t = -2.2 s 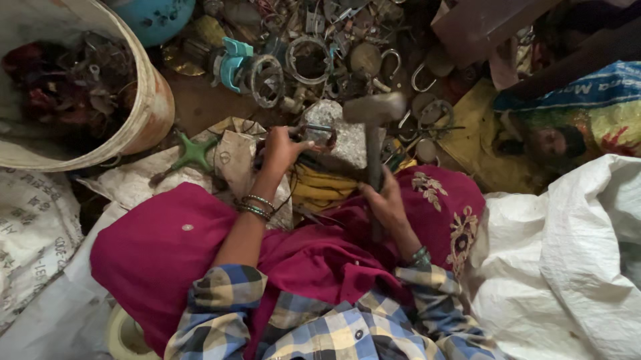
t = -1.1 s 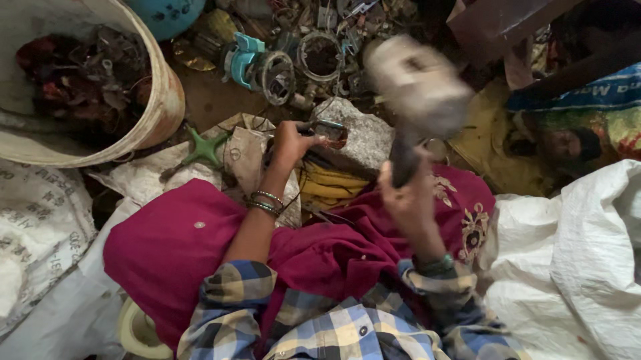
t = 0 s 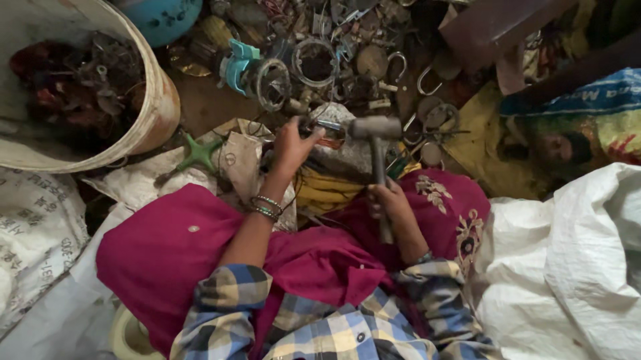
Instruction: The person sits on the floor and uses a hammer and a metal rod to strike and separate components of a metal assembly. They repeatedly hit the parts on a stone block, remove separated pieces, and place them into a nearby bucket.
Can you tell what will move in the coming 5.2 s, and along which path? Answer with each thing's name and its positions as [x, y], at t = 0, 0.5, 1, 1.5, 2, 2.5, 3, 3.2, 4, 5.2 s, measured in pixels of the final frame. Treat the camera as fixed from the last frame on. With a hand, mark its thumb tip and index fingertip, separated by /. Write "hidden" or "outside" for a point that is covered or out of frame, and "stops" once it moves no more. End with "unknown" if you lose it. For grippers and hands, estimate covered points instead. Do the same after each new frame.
small sledge hammer: [378, 155] [374, 163] [372, 175] stops
metal motor part with copper coil: [324, 131] [327, 125] [366, 142] [359, 144] [356, 150] [357, 148] [355, 153] [356, 155] [361, 149] [357, 156]
left hand: [324, 130]/[299, 115] [319, 126]/[311, 107] [356, 161]/[356, 133] [354, 144]/[351, 138] [346, 134]/[345, 115] [350, 152]/[357, 149] [344, 159]/[339, 155] [344, 161]/[341, 152] [359, 162]/[365, 171] [346, 163]/[345, 159]
right hand: [373, 188]/[374, 180] [381, 162]/[388, 155] [379, 137]/[375, 129] [369, 141]/[368, 132] [367, 144]/[363, 137] [370, 142]/[363, 135] [370, 147]/[365, 138] stops

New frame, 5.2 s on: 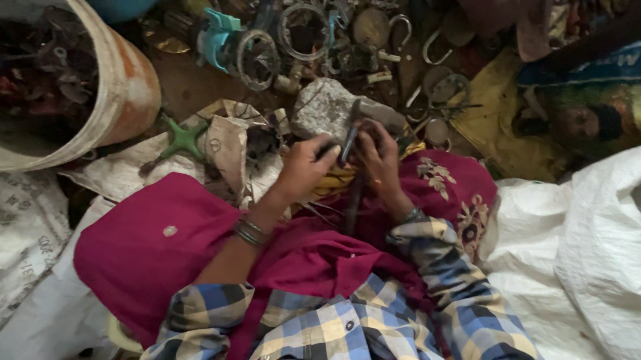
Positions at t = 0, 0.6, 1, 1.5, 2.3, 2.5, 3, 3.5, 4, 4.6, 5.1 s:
metal motor part with copper coil: [351, 142] [320, 112] [316, 114] [310, 118] [311, 114] [312, 113] [317, 115] [315, 115] [312, 116] [312, 108] [311, 106]
long metal rod with black handle: hidden hidden hidden hidden [386, 198] [380, 197] [373, 192] [353, 193] [352, 188] [348, 186] [350, 191]
left hand: [338, 150]/[337, 145] [315, 125]/[322, 117] [326, 134]/[328, 116] [316, 127]/[322, 116] [319, 137]/[318, 108] [324, 143]/[325, 112] [329, 147]/[321, 102] [331, 145]/[317, 109] [327, 146]/[325, 120] [326, 142]/[317, 103] [328, 144]/[320, 106]
right hand: [363, 133]/[358, 122] [421, 96]/[425, 94] [402, 105]/[408, 108] [433, 111]/[442, 102] [407, 241]/[396, 220] [398, 243]/[398, 216] [400, 242]/[392, 219] [374, 244]/[362, 224] [378, 237]/[362, 224] [363, 227]/[359, 207] [380, 236]/[354, 228]

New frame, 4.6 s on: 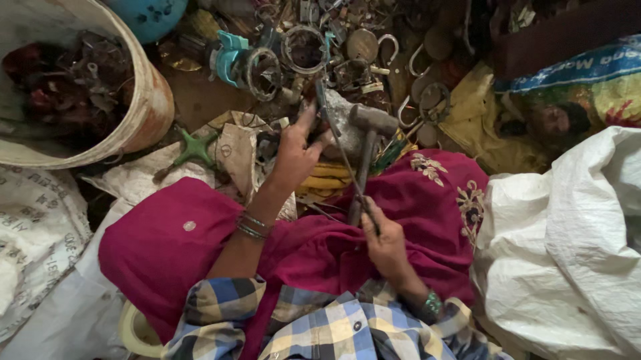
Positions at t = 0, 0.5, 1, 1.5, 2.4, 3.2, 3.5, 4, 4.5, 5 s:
metal motor part with copper coil: [317, 103] [317, 99] [312, 103] [321, 120] [297, 93] [303, 101] [320, 121] [340, 136] [281, 84] [306, 91]
long metal rod with black handle: [353, 174] [356, 175] [348, 174] [378, 186] [338, 178] [349, 175] [379, 188] [404, 194] [327, 177] [333, 167]
left hand: [331, 133]/[322, 98] [334, 132]/[325, 99] [327, 137]/[317, 123] [335, 145]/[328, 139] [310, 128]/[307, 116] [323, 123]/[313, 135] [335, 147]/[325, 155] [351, 154]/[340, 168] [290, 111]/[299, 116] [304, 104]/[319, 114]
right hand: [370, 211]/[364, 193] [386, 215]/[361, 208] [361, 217]/[352, 207] [403, 220]/[389, 211] [358, 208]/[353, 222] [360, 210]/[356, 218] [405, 220]/[407, 231] [432, 210]/[433, 224] [348, 209]/[344, 230] [339, 197]/[335, 207]

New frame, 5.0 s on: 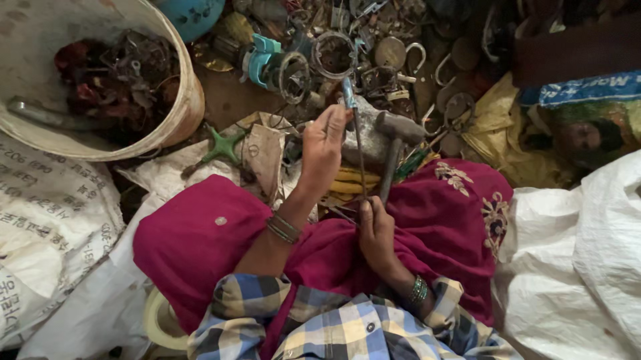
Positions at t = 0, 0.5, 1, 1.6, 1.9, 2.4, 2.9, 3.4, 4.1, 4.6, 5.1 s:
metal motor part with copper coil: [345, 97] [354, 117] [352, 116] [369, 159] [379, 175] [378, 184] [368, 164] [371, 179] [380, 196] [367, 137] [361, 127]
long metal rod with black handle: [362, 172] [362, 189] [370, 195] [407, 224] [416, 232] [424, 236] [490, 157] [383, 127] [383, 127] [413, 153] [416, 204]
left hand: [342, 110]/[354, 120] [326, 114]/[340, 124] [370, 139]/[359, 137] [378, 171]/[365, 182] [384, 191]/[371, 200] [359, 160]/[358, 181] [350, 148]/[356, 165] [368, 158]/[373, 182] [381, 198]/[380, 213] [366, 156]/[367, 161] [365, 157]/[366, 147]
right hand: [365, 202]/[361, 212] [371, 213]/[377, 234] [376, 223]/[371, 239] [430, 246]/[427, 257] [444, 256]/[438, 265] [429, 237]/[424, 250] [450, 202]/[453, 199] [386, 181]/[387, 166] [389, 185]/[386, 181] [432, 207]/[427, 183] [439, 249]/[440, 226]

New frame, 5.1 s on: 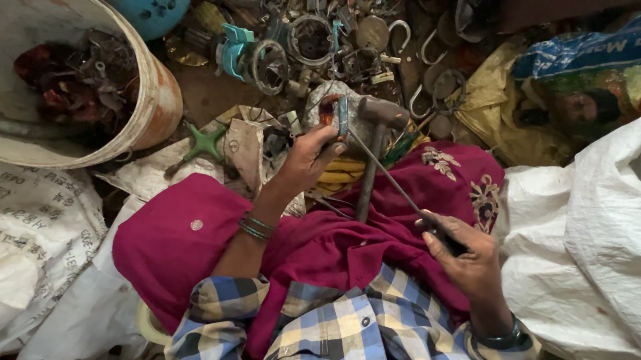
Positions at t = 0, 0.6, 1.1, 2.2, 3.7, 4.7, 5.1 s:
metal motor part with copper coil: [337, 116] [339, 122] [338, 130] [318, 103] [334, 119] [333, 139] [329, 131]
long metal rod with black handle: [401, 192] [407, 193] [405, 197] [360, 172] [533, 189] [396, 205] [382, 201]
left hand: [344, 147]/[344, 136] [348, 158]/[345, 149] [346, 162]/[336, 157] [334, 130]/[326, 126] [328, 157]/[334, 158] [312, 135]/[318, 155] [338, 148]/[324, 161]
right hand: [426, 237]/[427, 213] [433, 236]/[437, 215] [433, 239]/[433, 221] [378, 214]/[376, 195] [509, 201]/[506, 194] [426, 244]/[427, 228] [403, 246]/[404, 224]

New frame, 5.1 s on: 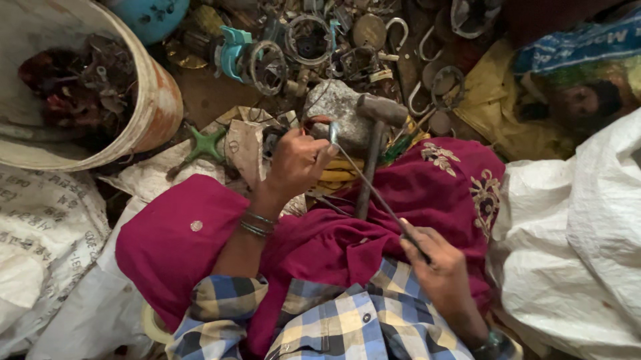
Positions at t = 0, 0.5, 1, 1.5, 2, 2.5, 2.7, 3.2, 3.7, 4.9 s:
metal motor part with copper coil: [327, 131] [321, 122] [321, 125] [321, 123] [317, 117] [318, 112] [321, 114] [323, 120] [328, 122] [342, 135]
long metal rod with black handle: [381, 199] [365, 190] [366, 190] [364, 183] [362, 188] [361, 185] [365, 186] [364, 183] [367, 193] [364, 185]
left hand: [335, 147]/[322, 160] [337, 144]/[320, 153] [338, 147]/[322, 155] [338, 146]/[321, 154] [332, 141]/[323, 145] [331, 139]/[328, 138] [334, 140]/[333, 136] [342, 140]/[329, 146] [341, 144]/[336, 146] [316, 121]/[323, 146]
right hand: [403, 244]/[403, 222] [393, 228]/[383, 217] [385, 231]/[385, 213] [385, 223]/[386, 205] [386, 223]/[376, 212] [384, 219]/[373, 206] [390, 214]/[373, 215] [379, 217]/[380, 195] [387, 220]/[379, 237] [377, 218]/[370, 231]

